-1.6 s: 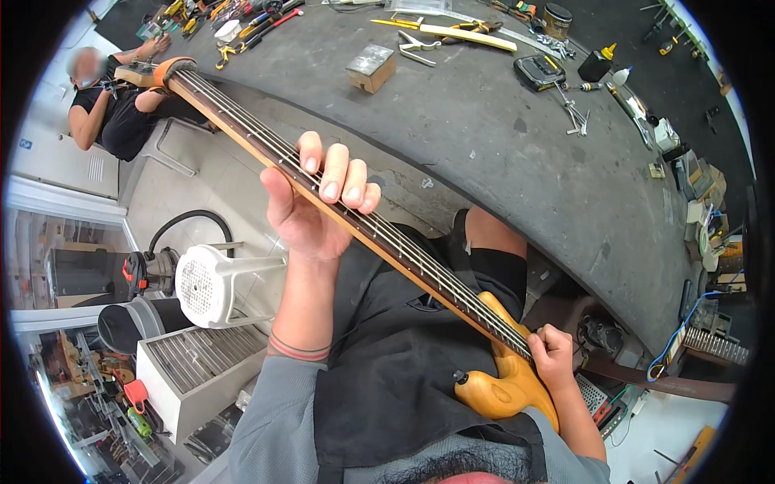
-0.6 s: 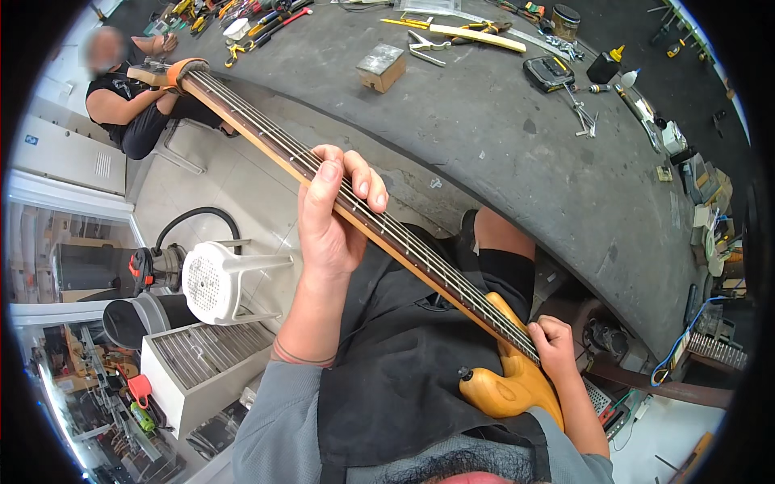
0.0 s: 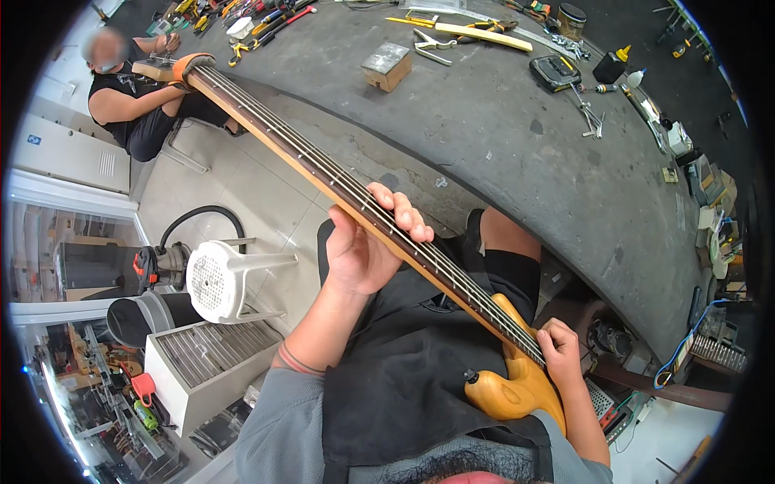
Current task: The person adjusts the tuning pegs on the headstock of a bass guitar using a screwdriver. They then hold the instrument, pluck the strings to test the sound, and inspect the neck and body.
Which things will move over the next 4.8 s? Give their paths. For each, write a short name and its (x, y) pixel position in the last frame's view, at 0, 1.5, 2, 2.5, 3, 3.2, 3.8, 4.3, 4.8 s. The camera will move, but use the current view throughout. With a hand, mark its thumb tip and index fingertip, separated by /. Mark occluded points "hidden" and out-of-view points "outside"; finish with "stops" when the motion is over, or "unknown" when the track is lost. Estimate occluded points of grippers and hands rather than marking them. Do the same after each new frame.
natural wood bass guitar: (472, 302) (457, 315) (402, 278) (411, 270) (416, 279) (418, 284) (417, 294) (484, 329) (523, 367)
left hand: (323, 212)/(385, 208) (208, 109)/(224, 103) (222, 113)/(233, 102) (251, 104)/(252, 99) (234, 97)/(235, 92) (232, 101)/(232, 100) (208, 104)/(230, 93) (398, 262)/(424, 239) (431, 349)/(485, 261)
right hand: (539, 332)/(545, 343) (560, 348)/(547, 348) (540, 345)/(529, 344) (613, 459)/(611, 452) (591, 443)/(585, 448) (590, 446)/(586, 448) (596, 451)/(582, 456) (582, 374)/(564, 377) (628, 411)/(619, 396)

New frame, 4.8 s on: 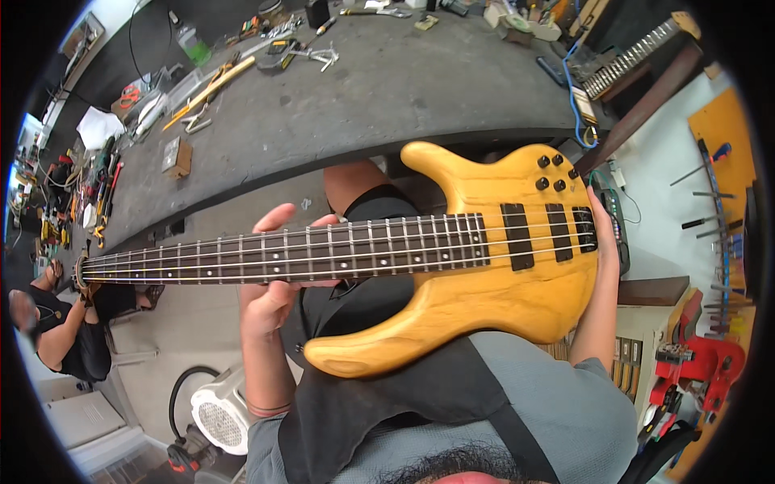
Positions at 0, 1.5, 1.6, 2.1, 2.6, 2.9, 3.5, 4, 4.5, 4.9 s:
natural wood bass guitar: (424, 244) outside outside outside outside outside outside outside outside outside
right hand: (585, 185)/(565, 187) (412, 77)/(384, 67) (412, 78)/(385, 69) (432, 61)/(403, 54) (439, 62)/(406, 57) (441, 62)/(408, 59) (443, 63)/(409, 60) (443, 65)/(412, 61) (455, 57)/(432, 53) unknown

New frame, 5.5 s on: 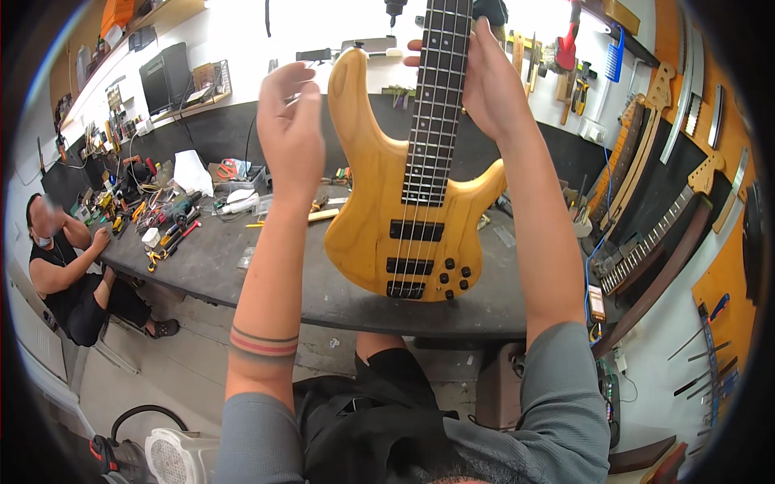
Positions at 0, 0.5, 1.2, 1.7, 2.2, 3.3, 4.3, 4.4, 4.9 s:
natural wood bass guitar: (429, 169) (426, 172) (436, 174) (437, 181) (396, 152) (308, 220) (328, 188) (293, 184) (293, 201)
left hand: (338, 90)/(323, 70) (364, 237)/(365, 218) (367, 288)/(367, 274) (367, 294)/(365, 282) (276, 181)/(271, 139) (179, 260)/(179, 214) (444, 182)/(323, 94) (361, 154)/(238, 114) (294, 133)/(203, 118)
right hand: (468, 28)/(430, 29) (427, 59)/(407, 74) (446, 97)/(425, 121) (446, 112)/(458, 123) (365, 157)/(416, 121) (286, 242)/(313, 176) (341, 162)/(311, 173) (276, 181)/(260, 187) (239, 188)/(225, 188)

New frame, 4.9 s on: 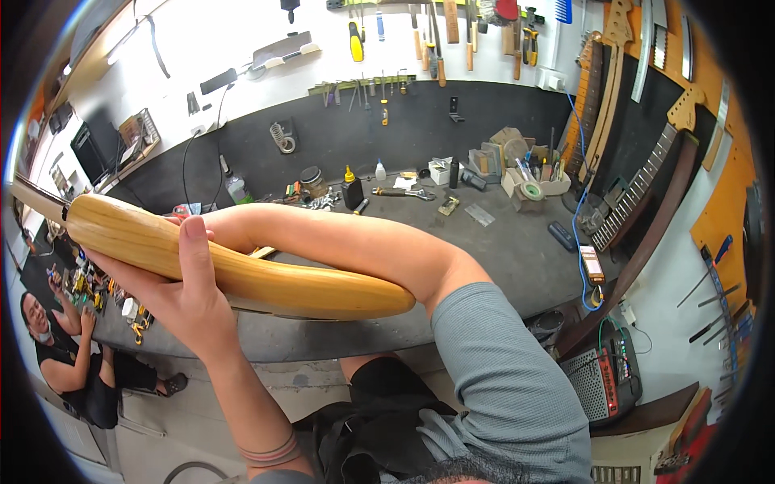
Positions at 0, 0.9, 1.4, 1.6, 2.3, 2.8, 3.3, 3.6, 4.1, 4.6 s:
natural wood bass guitar: (230, 266) (353, 233) (295, 241) (353, 266) (313, 175) (312, 166) (308, 196) (310, 200) (309, 218) (319, 197)
yellow and black screwdriver: hidden hidden hidden hidden hidden hidden (502, 93) (457, 140) (445, 189) (386, 227)
left hand: (184, 217)/(106, 225) (492, 194)/(462, 105) (391, 139)/(329, 84) (349, 123)/(264, 76) (398, 189)/(229, 132) (390, 215)/(222, 152) (429, 183)/(405, 112) (425, 172)/(421, 117) (485, 227)/(452, 144) (416, 256)/(412, 182)
right hand: (179, 262)/(169, 262) (327, 186)/(289, 180) (398, 126)/(380, 128) (453, 111)/(441, 114) (469, 33)/(468, 27) (478, 29)/(474, 28) (512, 112)/(514, 98) (469, 186)/(493, 129) (437, 226)/(464, 184) (324, 101)/(274, 95)

